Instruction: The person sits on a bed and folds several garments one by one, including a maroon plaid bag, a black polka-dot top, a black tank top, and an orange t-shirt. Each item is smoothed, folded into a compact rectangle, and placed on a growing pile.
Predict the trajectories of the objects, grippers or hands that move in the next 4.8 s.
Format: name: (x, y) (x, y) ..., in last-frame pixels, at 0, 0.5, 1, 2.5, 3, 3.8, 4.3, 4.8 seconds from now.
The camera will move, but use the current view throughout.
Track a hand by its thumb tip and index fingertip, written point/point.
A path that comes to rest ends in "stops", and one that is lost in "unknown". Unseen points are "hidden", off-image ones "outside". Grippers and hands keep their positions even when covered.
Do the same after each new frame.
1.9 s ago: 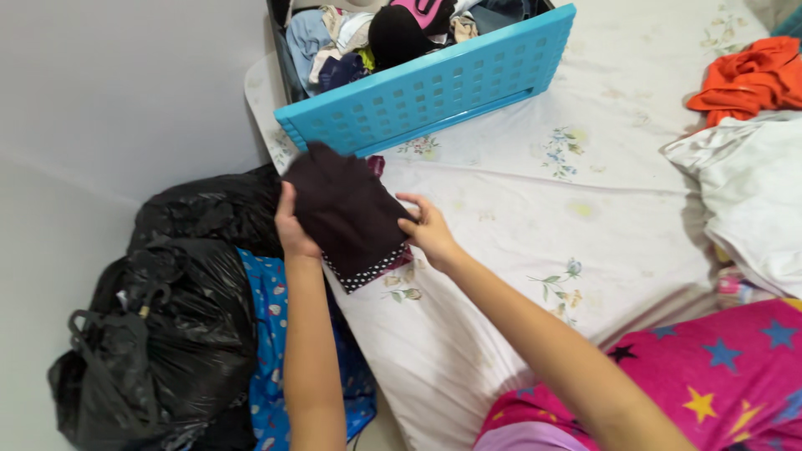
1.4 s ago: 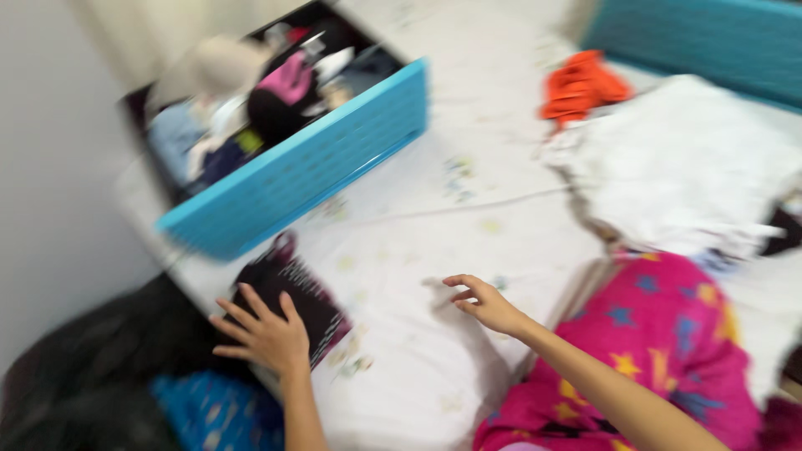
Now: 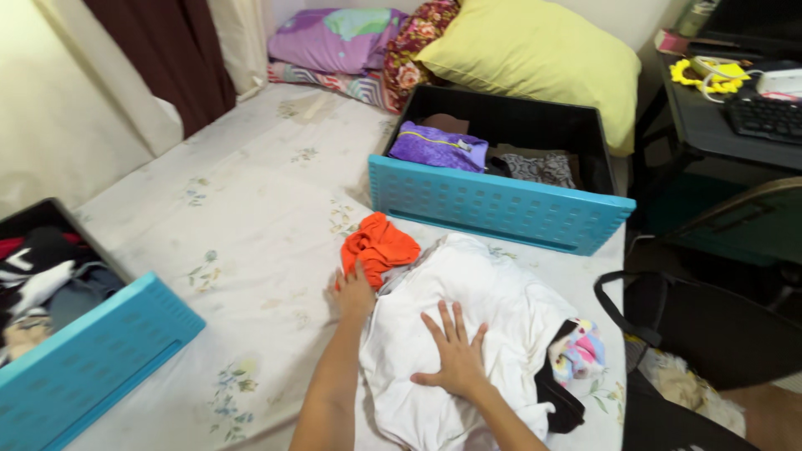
orange t-shirt: (377, 248) (377, 279) (429, 265) (448, 283) (478, 261) (535, 329) (414, 304) (459, 220)
left hand: (366, 289)/(357, 260) (348, 273)/(370, 265) (244, 280)/(274, 270) (301, 256)/(315, 237) (377, 220)/(376, 205) (522, 426)/(531, 390) (302, 240)/(309, 230) (279, 174)/(283, 154)
right hand: (414, 381)/(426, 313) (400, 315)/(413, 268) (527, 250)/(518, 237) (623, 289)/(612, 281) (665, 282)/(645, 278) (666, 343)/(586, 358) (605, 428)/(610, 409) (687, 330)/(705, 312)

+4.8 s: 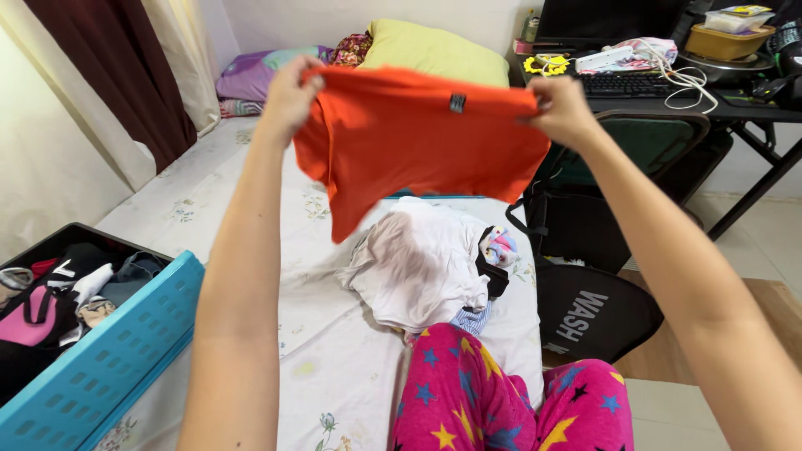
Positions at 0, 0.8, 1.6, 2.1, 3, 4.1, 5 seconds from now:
orange t-shirt: (414, 138) (443, 241) (400, 223) (477, 267) (428, 249) (440, 247) (398, 233)
left hand: (326, 84)/(326, 75) (427, 193)/(429, 193) (454, 202)/(459, 197) (552, 322)/(583, 312) (421, 219)/(427, 216) (413, 203)/(419, 199) (367, 144)/(367, 130)
right hand: (519, 121)/(521, 109) (492, 200)/(481, 199) (412, 192)/(401, 192) (394, 206)/(384, 202) (459, 260)/(466, 202) (463, 219)/(439, 207) (466, 276)/(462, 268)

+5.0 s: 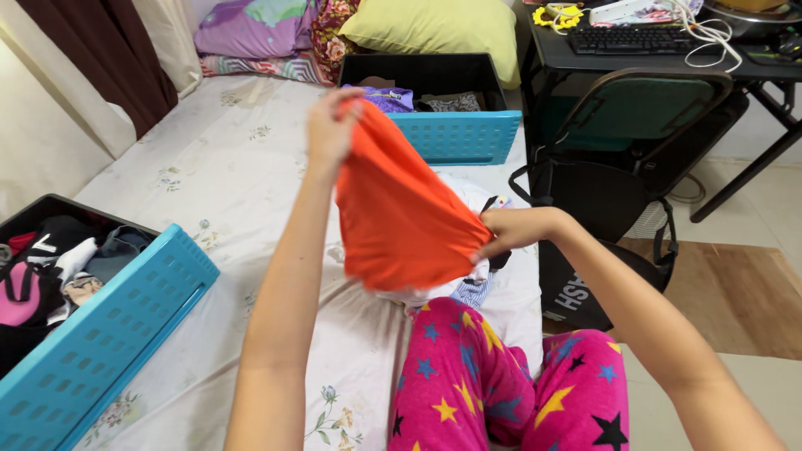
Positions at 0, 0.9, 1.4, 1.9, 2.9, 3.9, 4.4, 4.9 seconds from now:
orange t-shirt: (401, 210) (446, 198) (417, 195) (446, 196) (438, 166) (362, 253) (294, 270) (325, 292)
left hand: (366, 110)/(365, 94) (422, 161)/(440, 161) (313, 137)/(294, 109) (382, 139)/(392, 146) (363, 232)/(366, 223) (360, 192)/(356, 204) (324, 244)/(301, 217) (333, 255)/(330, 252)
right hand: (475, 257)/(470, 247) (509, 152)/(493, 140) (512, 211)/(512, 194) (525, 163)/(530, 147) (509, 221)/(509, 223) (387, 237)/(385, 209) (345, 240)/(338, 240) (354, 237)/(343, 241)

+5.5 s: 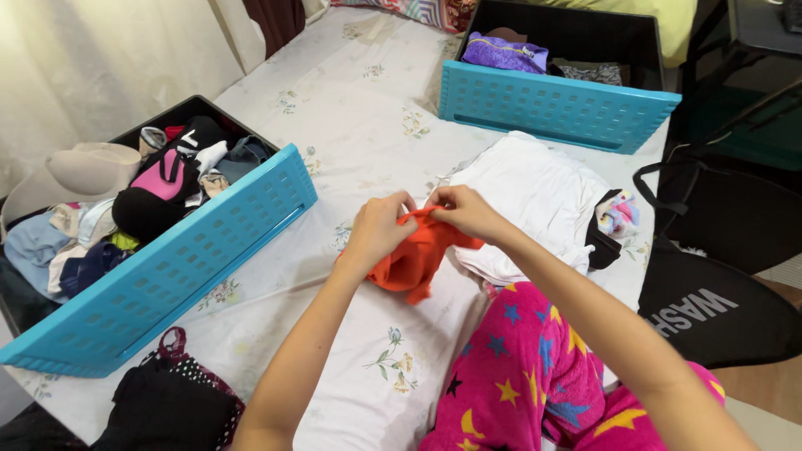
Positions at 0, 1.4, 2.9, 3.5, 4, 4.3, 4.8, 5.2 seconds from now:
orange t-shirt: (411, 254) (358, 226) (369, 290) (378, 312) (381, 326) (373, 318) (370, 316) (376, 320)
left hand: (409, 221)/(409, 211) (277, 166)/(276, 168) (302, 386)/(302, 380) (304, 424)/(308, 418) (301, 274)/(289, 276) (268, 284)/(265, 285) (265, 273)/(254, 278) (301, 281)/(281, 268)
right hand: (430, 212)/(425, 208) (461, 196)/(456, 194) (454, 329)/(451, 325) (459, 388)/(460, 375) (436, 275)/(433, 254) (447, 259)/(448, 242) (451, 253)/(463, 248) (455, 252)/(460, 250)

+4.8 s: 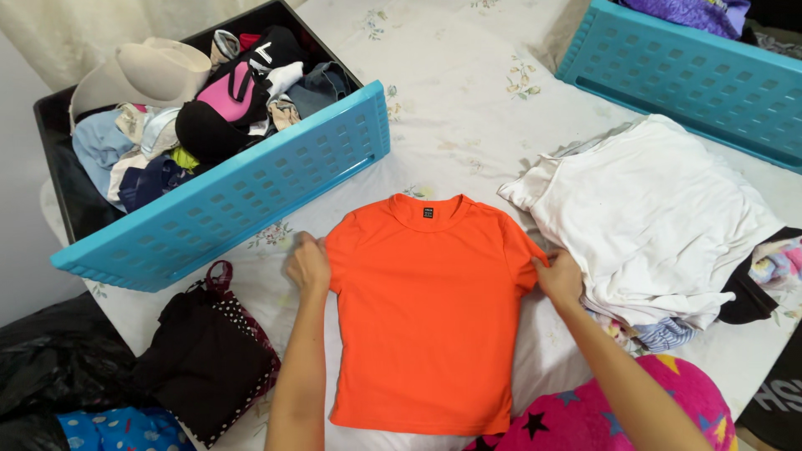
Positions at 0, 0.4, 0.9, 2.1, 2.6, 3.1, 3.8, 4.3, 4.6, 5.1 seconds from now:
orange t-shirt: (426, 316) (429, 316) (427, 293) (422, 306) (422, 306) (415, 318) (417, 317) (430, 312) (549, 448) (417, 330)
left hand: (322, 238)/(309, 240) (359, 257)/(339, 237) (373, 211)/(375, 199) (413, 307)/(395, 276) (389, 362)/(365, 337) (500, 397)/(478, 380) (481, 402)/(488, 393) (448, 433)/(424, 432) outside (316, 260)/(310, 253)
right hand: (534, 261)/(549, 259) (539, 263)/(546, 261) (499, 226)/(494, 214) (439, 329)/(441, 290) (493, 387)/(513, 359) (510, 365)/(505, 358) (505, 252)/(509, 262) (558, 269)/(553, 277) (759, 374)/(747, 379) (487, 201)/(493, 222)

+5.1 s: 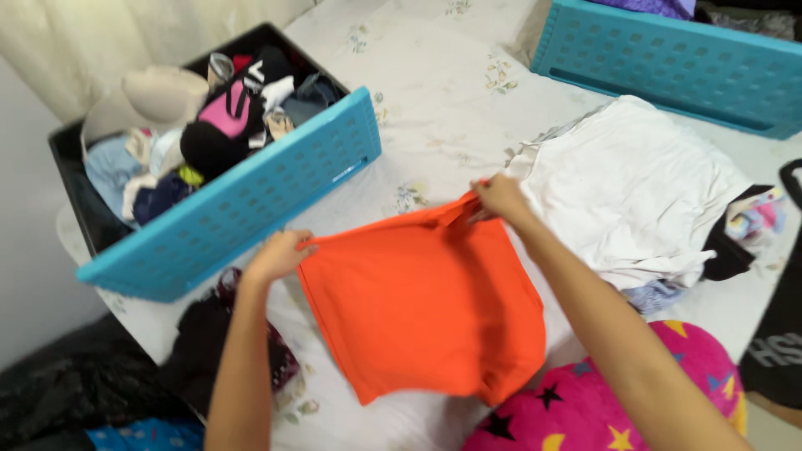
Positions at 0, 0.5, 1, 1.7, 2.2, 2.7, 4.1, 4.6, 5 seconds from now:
orange t-shirt: (420, 304) (402, 262) (409, 270) (412, 264) (403, 233) (406, 254) (415, 269) (413, 272) (422, 273)
left hand: (320, 248)/(315, 243) (298, 219)/(298, 215) (308, 246)/(312, 236) (328, 243)/(299, 221) (333, 300)/(320, 297) (325, 329)/(306, 324) (383, 318)/(363, 291) (490, 204)/(494, 189) (493, 207)/(496, 207)
right hand: (474, 180)/(483, 200) (453, 157)/(442, 159) (466, 228)/(462, 217) (455, 196)/(459, 164) (495, 302)/(514, 286) (486, 323)/(514, 304) (516, 267)/(525, 248) (532, 255)/(540, 262) (524, 274)/(533, 277)

